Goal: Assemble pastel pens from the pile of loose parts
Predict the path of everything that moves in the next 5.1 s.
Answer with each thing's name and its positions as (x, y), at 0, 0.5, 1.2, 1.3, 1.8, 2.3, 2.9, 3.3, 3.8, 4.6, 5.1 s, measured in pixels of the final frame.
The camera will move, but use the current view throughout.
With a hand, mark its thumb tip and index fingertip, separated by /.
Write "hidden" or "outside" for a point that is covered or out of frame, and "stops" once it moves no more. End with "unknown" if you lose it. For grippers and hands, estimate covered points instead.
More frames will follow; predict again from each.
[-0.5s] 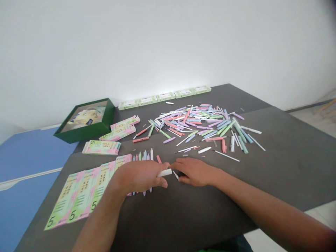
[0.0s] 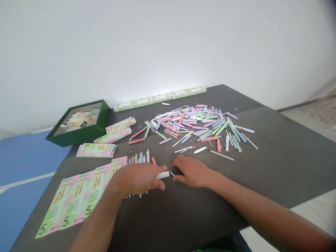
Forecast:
small white pen plunger: (173, 174) (176, 166) (179, 156) (176, 156) (183, 158) (176, 169) (190, 155) (191, 162) (188, 162) stops
right hand: (175, 180)/(174, 169) (170, 171)/(170, 168) (183, 155)/(184, 154) (181, 156)/(181, 156) (189, 160)/(188, 161) (183, 170)/(182, 170) (196, 159)/(195, 159) (196, 164)/(197, 164) (194, 164)/(194, 164) stops

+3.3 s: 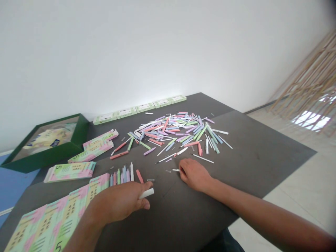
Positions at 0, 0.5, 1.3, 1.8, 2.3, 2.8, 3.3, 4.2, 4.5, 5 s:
small white pen plunger: (176, 170) (174, 170) (174, 169) (174, 169) (173, 168) (173, 168) (170, 168) (167, 169) (173, 159) (174, 157)
right hand: (181, 171)/(182, 171) (179, 171)/(180, 171) (179, 171)/(179, 170) (179, 170)/(180, 170) (178, 170)/(179, 169) (176, 170)/(177, 169) (174, 169)/(175, 168) (168, 170)/(167, 170) (171, 156)/(173, 158) (175, 156)/(175, 154)

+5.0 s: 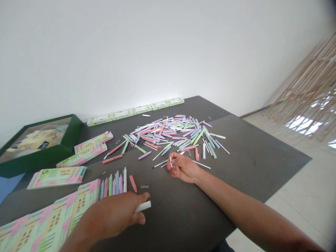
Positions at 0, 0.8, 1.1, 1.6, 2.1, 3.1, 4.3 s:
white pen barrel: (143, 206) (144, 207) (144, 207) (143, 208) (144, 209) (142, 211) (140, 212)
small white pen plunger: (171, 162) (172, 164) (172, 164) (172, 165) (174, 163) (176, 158) (180, 159)
left hand: (139, 221)/(148, 198) (139, 222)/(148, 199) (139, 221)/(148, 198) (139, 221)/(148, 200) (139, 223)/(148, 201) (135, 223)/(147, 203) (135, 225)/(145, 206)
right hand: (171, 162)/(171, 160) (172, 159)/(168, 160) (172, 160)/(169, 160) (173, 161)/(170, 161) (175, 157)/(173, 159) (177, 156)/(176, 158) (179, 151)/(172, 156)

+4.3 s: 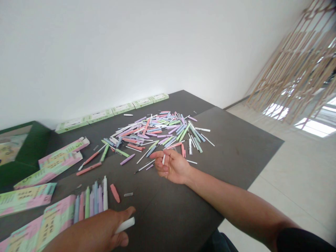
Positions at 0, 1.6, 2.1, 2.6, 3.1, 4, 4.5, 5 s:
white pen barrel: (125, 225) (116, 205) (116, 210) (115, 212) (102, 191) (127, 155) (144, 158) (149, 157)
small white pen plunger: (164, 160) (122, 205) (127, 203) (124, 209) hidden hidden hidden hidden
left hand: (118, 241)/(130, 215) (117, 223)/(122, 209) (116, 232)/(122, 215) (115, 234)/(121, 218) (115, 204)/(120, 202) (115, 209)/(123, 187) (120, 211)/(128, 181) (122, 213)/(131, 185)
right hand: (163, 151)/(154, 157) (128, 204)/(122, 208) (121, 212)/(127, 208) (125, 219)/(116, 213) (98, 197)/(96, 197) (129, 145)/(130, 144) (146, 151)/(147, 148) (148, 141)/(152, 141)

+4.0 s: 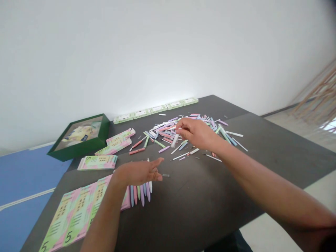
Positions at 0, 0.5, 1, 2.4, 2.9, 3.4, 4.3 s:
white pen barrel: (175, 141) (184, 147) (187, 147) (191, 132) (159, 177) (157, 175) (153, 172)
left hand: (164, 177)/(164, 166) (166, 180)/(168, 163) (166, 182)/(169, 167) (165, 184)/(169, 174) (165, 186)/(167, 186) unknown
right hand: (177, 133)/(177, 133) (186, 141)/(186, 139) (187, 134)/(190, 135) (193, 118)/(193, 116) (160, 178)/(160, 175) (169, 182)/(167, 169) (178, 156)/(177, 155)

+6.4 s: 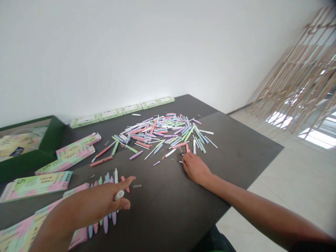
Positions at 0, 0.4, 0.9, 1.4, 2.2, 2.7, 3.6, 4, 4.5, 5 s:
white pen barrel: (119, 195) (120, 195) (121, 196) (121, 198) (127, 184) (126, 182) (124, 183) (125, 184) (124, 186) (113, 186)
thin white ink refill: (182, 162) (181, 161) (177, 161) (174, 160) (160, 171) (127, 167) (125, 177) (125, 177) (126, 180) (122, 177)
tiny metal spring: (173, 160) (173, 160) (171, 160) hidden hidden (137, 146) (135, 167) (135, 167) (135, 171) (130, 168)
left hand: (129, 200)/(134, 179) (129, 202)/(134, 180) (129, 204)/(134, 180) (129, 204)/(135, 181) (135, 195)/(139, 177) (130, 197)/(134, 189) (128, 200)/(129, 195) (129, 200)/(129, 196) (131, 201)/(129, 197) (124, 198)/(124, 201)
right hand: (184, 162)/(184, 163) (184, 162)/(183, 163) (179, 161)/(179, 162) (177, 159)/(176, 160) (154, 162)/(148, 157) (131, 161)/(133, 160) (124, 181)/(126, 179) (126, 181)/(124, 181) (125, 185)/(124, 186) (139, 183)/(134, 176)

